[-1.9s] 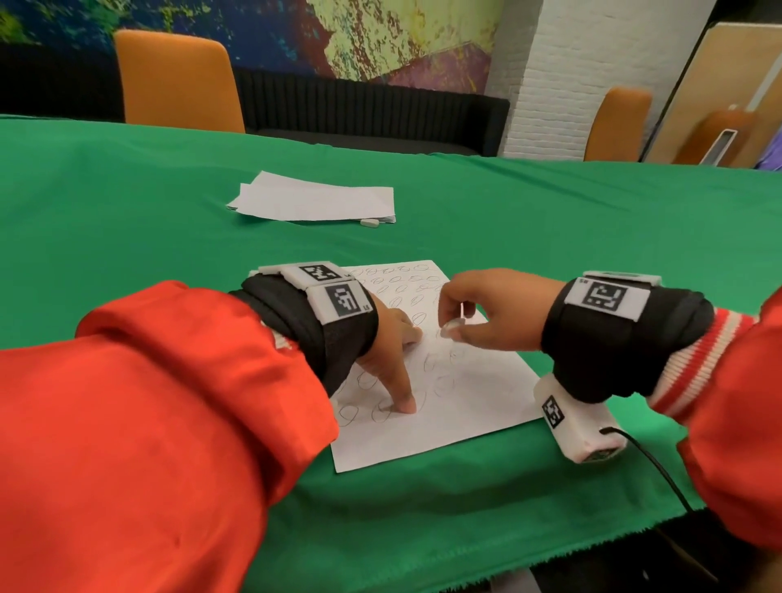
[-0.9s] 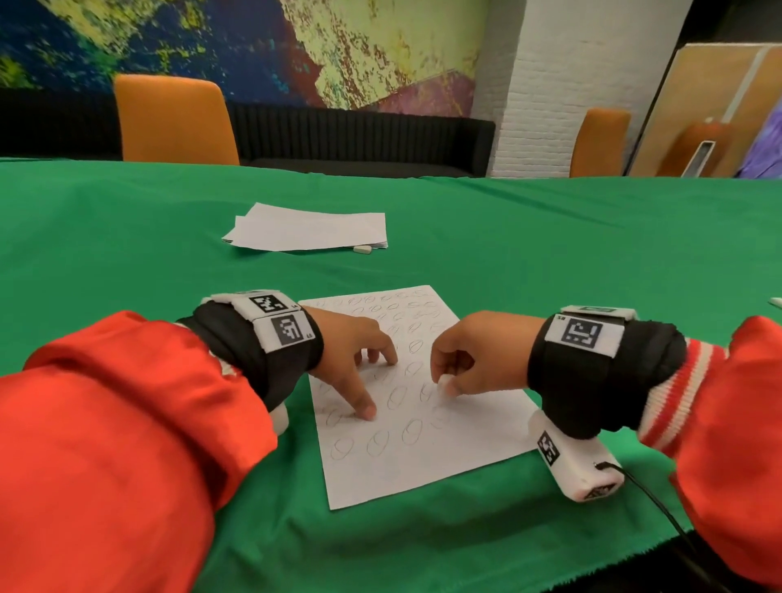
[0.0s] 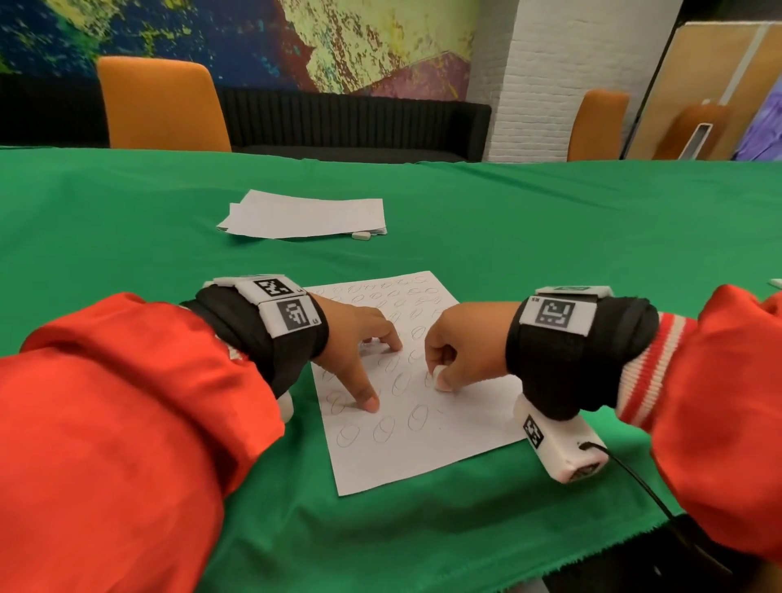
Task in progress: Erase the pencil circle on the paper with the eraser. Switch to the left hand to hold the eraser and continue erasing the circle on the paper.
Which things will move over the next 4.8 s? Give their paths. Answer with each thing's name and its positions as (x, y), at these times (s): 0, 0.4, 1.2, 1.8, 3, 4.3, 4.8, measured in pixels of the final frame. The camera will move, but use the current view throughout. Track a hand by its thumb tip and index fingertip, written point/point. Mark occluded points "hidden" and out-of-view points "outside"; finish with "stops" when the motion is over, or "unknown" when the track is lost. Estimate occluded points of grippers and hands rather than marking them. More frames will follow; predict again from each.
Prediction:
small worn white eraser: (440, 377) (438, 382) (437, 390) (437, 379) (459, 383) (461, 311) (462, 312)
left hand: (381, 406)/(401, 346) (381, 406)/(401, 346) (380, 407)/(400, 346) (388, 394)/(403, 337) (410, 404)/(429, 341) (371, 230)/(370, 217) unknown
right hand: (428, 378)/(425, 375) (427, 381)/(424, 380) (427, 391)/(422, 390) (428, 379)/(419, 384) (447, 380)/(440, 382) (451, 314)/(434, 303) (453, 311)/(435, 309)

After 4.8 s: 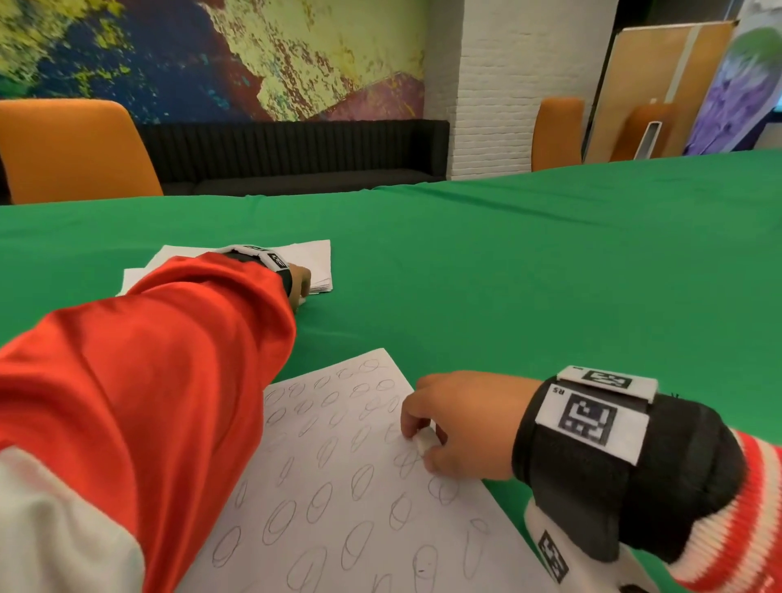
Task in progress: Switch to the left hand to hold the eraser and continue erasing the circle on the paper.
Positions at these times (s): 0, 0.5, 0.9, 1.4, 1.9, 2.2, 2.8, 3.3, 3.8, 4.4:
small worn white eraser: (426, 441) (427, 442) (432, 473) hidden hidden hidden hidden hidden hidden hidden
larger white block eraser: (304, 304) (317, 313) (338, 327) outside outside outside outside outside outside outside
right hand: (414, 438)/(389, 429) (419, 435)/(396, 432) (386, 417)/(386, 361) outside outside/(393, 584) outside/(382, 589) outside outside outside outside

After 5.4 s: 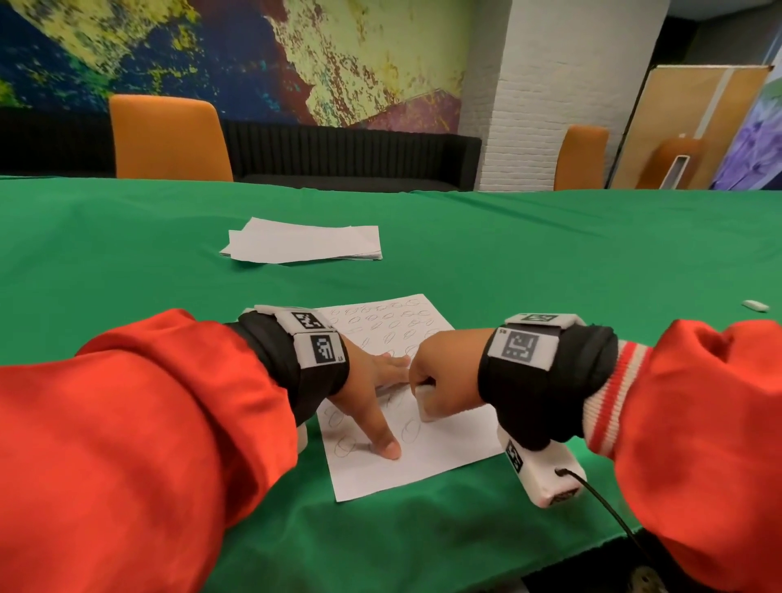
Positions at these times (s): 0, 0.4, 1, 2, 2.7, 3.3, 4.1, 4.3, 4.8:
larger white block eraser: (425, 403) (427, 404) (438, 400) (442, 406) (443, 412) (442, 407) (446, 392) (449, 394) (436, 409)
right hand: (417, 404)/(426, 404) (419, 406)/(432, 408) (429, 409)/(439, 407) (439, 406)/(455, 404) (438, 419)/(449, 410) (438, 414)/(449, 407) (435, 392)/(443, 384) (439, 396)/(448, 389) (429, 410)/(437, 401)

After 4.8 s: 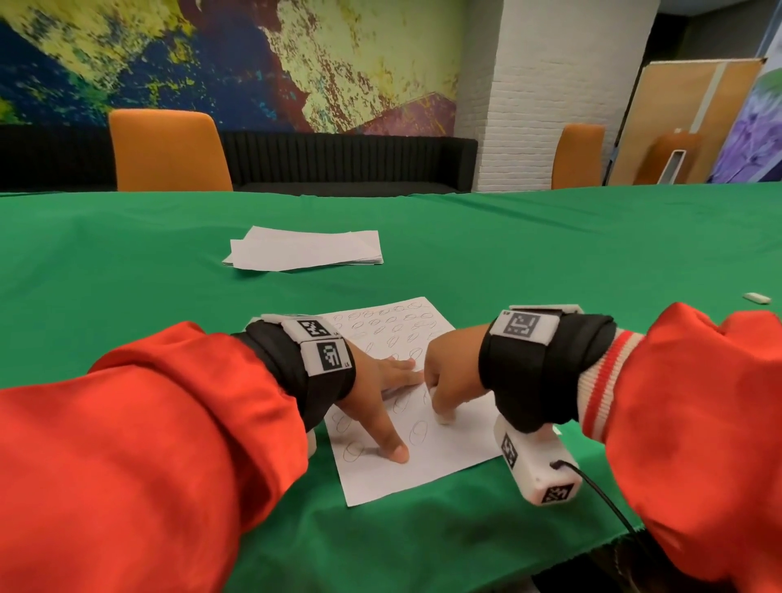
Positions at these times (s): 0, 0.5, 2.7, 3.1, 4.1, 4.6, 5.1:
larger white block eraser: (442, 411) (450, 396) (466, 334) (516, 341) (499, 350) (490, 354) (469, 350)
left hand: (405, 451)/(425, 365) (405, 452)/(425, 367) (380, 481)/(377, 371) (381, 474)/(380, 364) unknown
right hand: (435, 412)/(442, 403) (439, 393)/(450, 386) (461, 345)/(441, 343) (511, 346)/(498, 343) unknown

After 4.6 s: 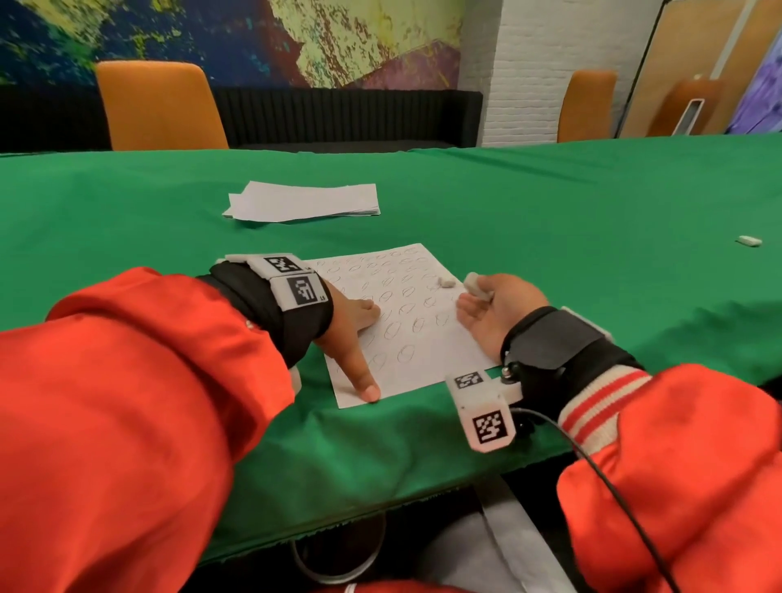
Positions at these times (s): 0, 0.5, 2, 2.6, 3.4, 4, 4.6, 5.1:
larger white block eraser: (477, 286) (454, 276) (434, 337) (432, 337) (429, 340) (434, 282) (429, 306) (411, 331)
left hand: (373, 388)/(374, 301) (414, 341)/(416, 277) (428, 370)/(437, 303) (428, 370)/(435, 303) (430, 370)/(437, 306) (421, 347)/(424, 302) (378, 368)/(395, 299) (378, 372)/(395, 301)
right hand: (468, 285)/(458, 283) (438, 280)/(451, 287) (431, 335)/(440, 340) (425, 338)/(439, 339) (425, 342)/(437, 337) (429, 282)/(428, 290) (422, 302)/(423, 307) (405, 328)/(422, 324)

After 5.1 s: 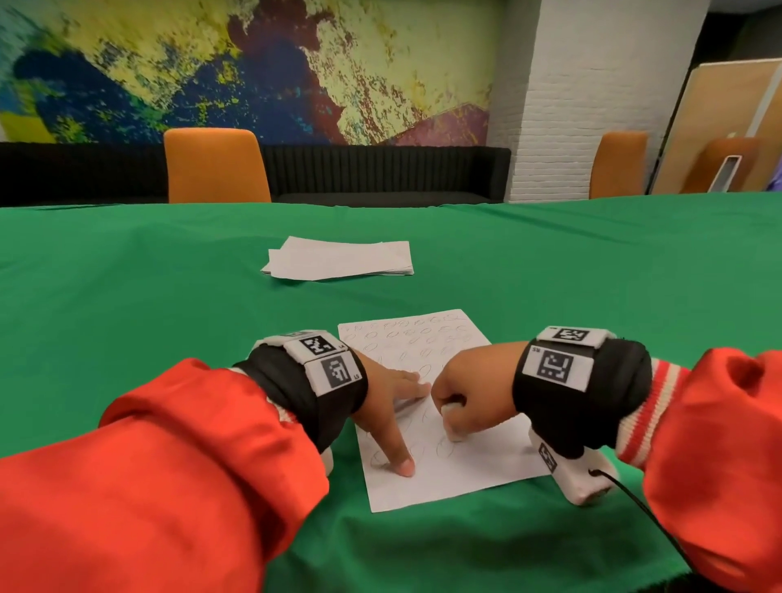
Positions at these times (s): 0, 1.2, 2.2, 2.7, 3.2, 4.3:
larger white block eraser: (452, 422) (434, 408) (440, 411) (442, 424) (446, 406) (449, 433)
left hand: (414, 466)/(432, 379) (420, 456)/(419, 374) stops
right hand: (445, 417)/(464, 416) (428, 395)/(438, 407) (432, 403)/(450, 409) (434, 418)/(457, 417) (438, 398)/(457, 403) (443, 439)/(455, 431)

